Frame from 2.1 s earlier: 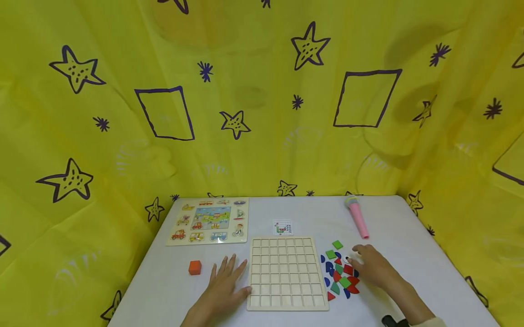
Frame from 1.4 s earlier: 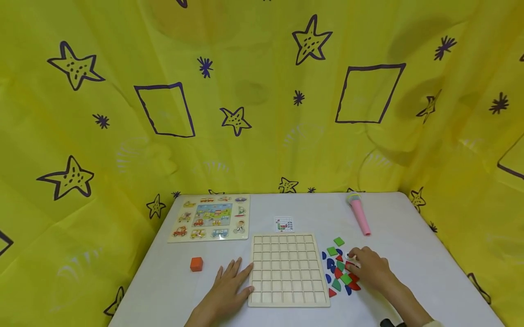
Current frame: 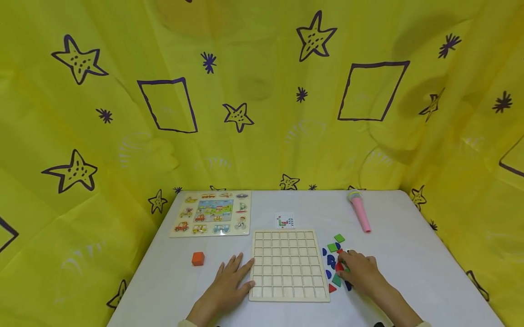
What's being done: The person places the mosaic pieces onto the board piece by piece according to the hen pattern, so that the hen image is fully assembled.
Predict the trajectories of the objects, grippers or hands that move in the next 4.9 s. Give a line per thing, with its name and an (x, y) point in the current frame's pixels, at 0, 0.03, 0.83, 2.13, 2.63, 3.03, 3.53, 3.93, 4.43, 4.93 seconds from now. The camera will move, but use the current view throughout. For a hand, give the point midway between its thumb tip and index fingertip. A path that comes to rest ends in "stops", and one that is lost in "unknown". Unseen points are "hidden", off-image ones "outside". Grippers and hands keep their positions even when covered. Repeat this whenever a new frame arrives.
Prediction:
red quarter-circle mosaic piece: (339, 266) (339, 266) (339, 264) (293, 239) (276, 239) (268, 241) stops
right hand: (341, 270) (341, 270) (341, 270) (297, 242) (278, 240) (270, 241) stops

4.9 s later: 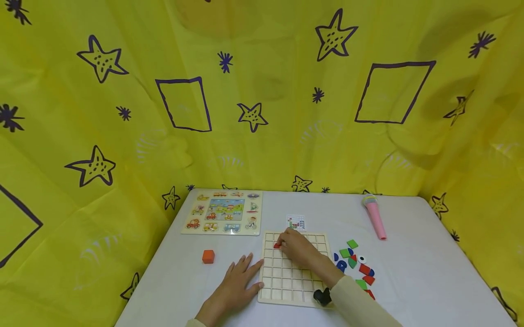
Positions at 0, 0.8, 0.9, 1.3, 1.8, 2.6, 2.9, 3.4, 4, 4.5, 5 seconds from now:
right hand: (283, 247) (354, 250) (358, 253) (358, 257) (355, 261) (344, 294) (343, 290) (344, 290) (342, 293) (348, 292) (347, 289)

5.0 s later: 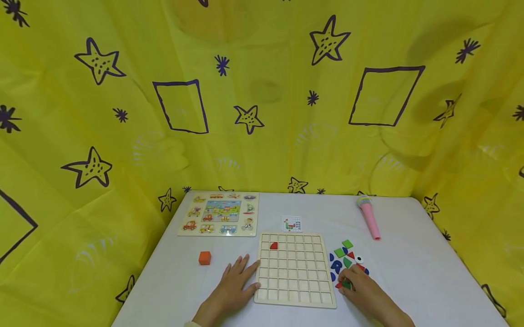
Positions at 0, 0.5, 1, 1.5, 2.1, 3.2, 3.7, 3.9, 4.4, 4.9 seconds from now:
small red triangle mosaic piece: (338, 286) (338, 283) (319, 262) (279, 252) (266, 253) stops
right hand: (342, 288) (342, 286) (324, 266) (282, 256) (269, 256) (270, 256) (272, 255) (278, 253) (319, 249) (365, 260)

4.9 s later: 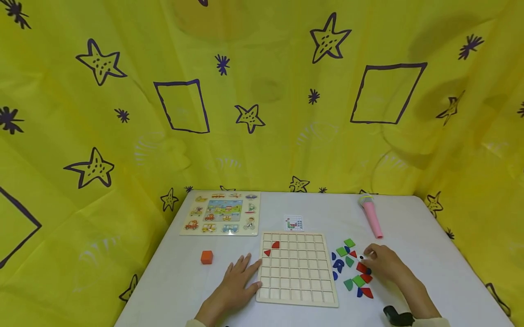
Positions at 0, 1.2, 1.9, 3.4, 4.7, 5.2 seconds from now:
white mosaic tile with black eye dot: (361, 257) (362, 254) (362, 254) (310, 245) (275, 251) (275, 252)
right hand: (367, 259) (366, 255) (366, 255) (313, 248) (278, 254) (278, 254)

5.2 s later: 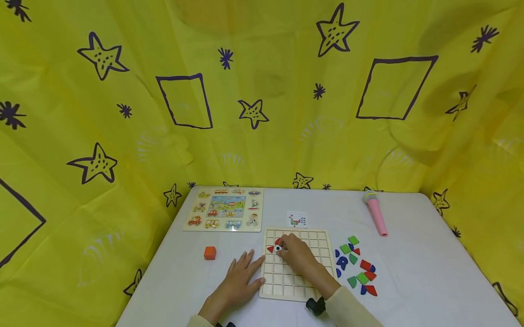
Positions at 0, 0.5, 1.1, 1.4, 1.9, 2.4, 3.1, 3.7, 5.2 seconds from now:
green square mosaic tile: (354, 240) (354, 240) (354, 240) (354, 240) (354, 240) (355, 240) (347, 238) (345, 238) (290, 252)
right hand: (281, 251) (281, 252) (281, 252) (286, 250) (334, 237) (363, 244) (353, 239) (350, 239) (292, 254)

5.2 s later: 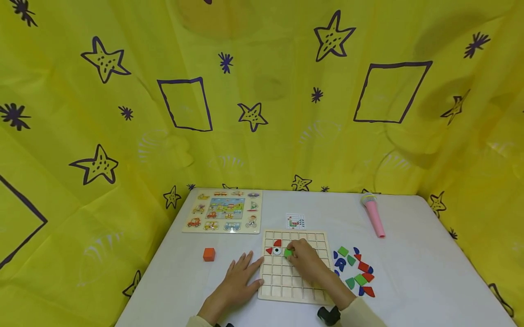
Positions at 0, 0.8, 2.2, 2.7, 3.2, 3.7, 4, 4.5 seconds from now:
green square mosaic tile: (288, 253) (278, 259) stops
green square mosaic tile: (343, 252) (343, 252) hidden (343, 249) (342, 248) (342, 249) (342, 250) (332, 246)
right hand: (291, 255) (280, 264) (331, 245) (345, 250) (349, 250) (349, 251) (349, 252) (338, 249)

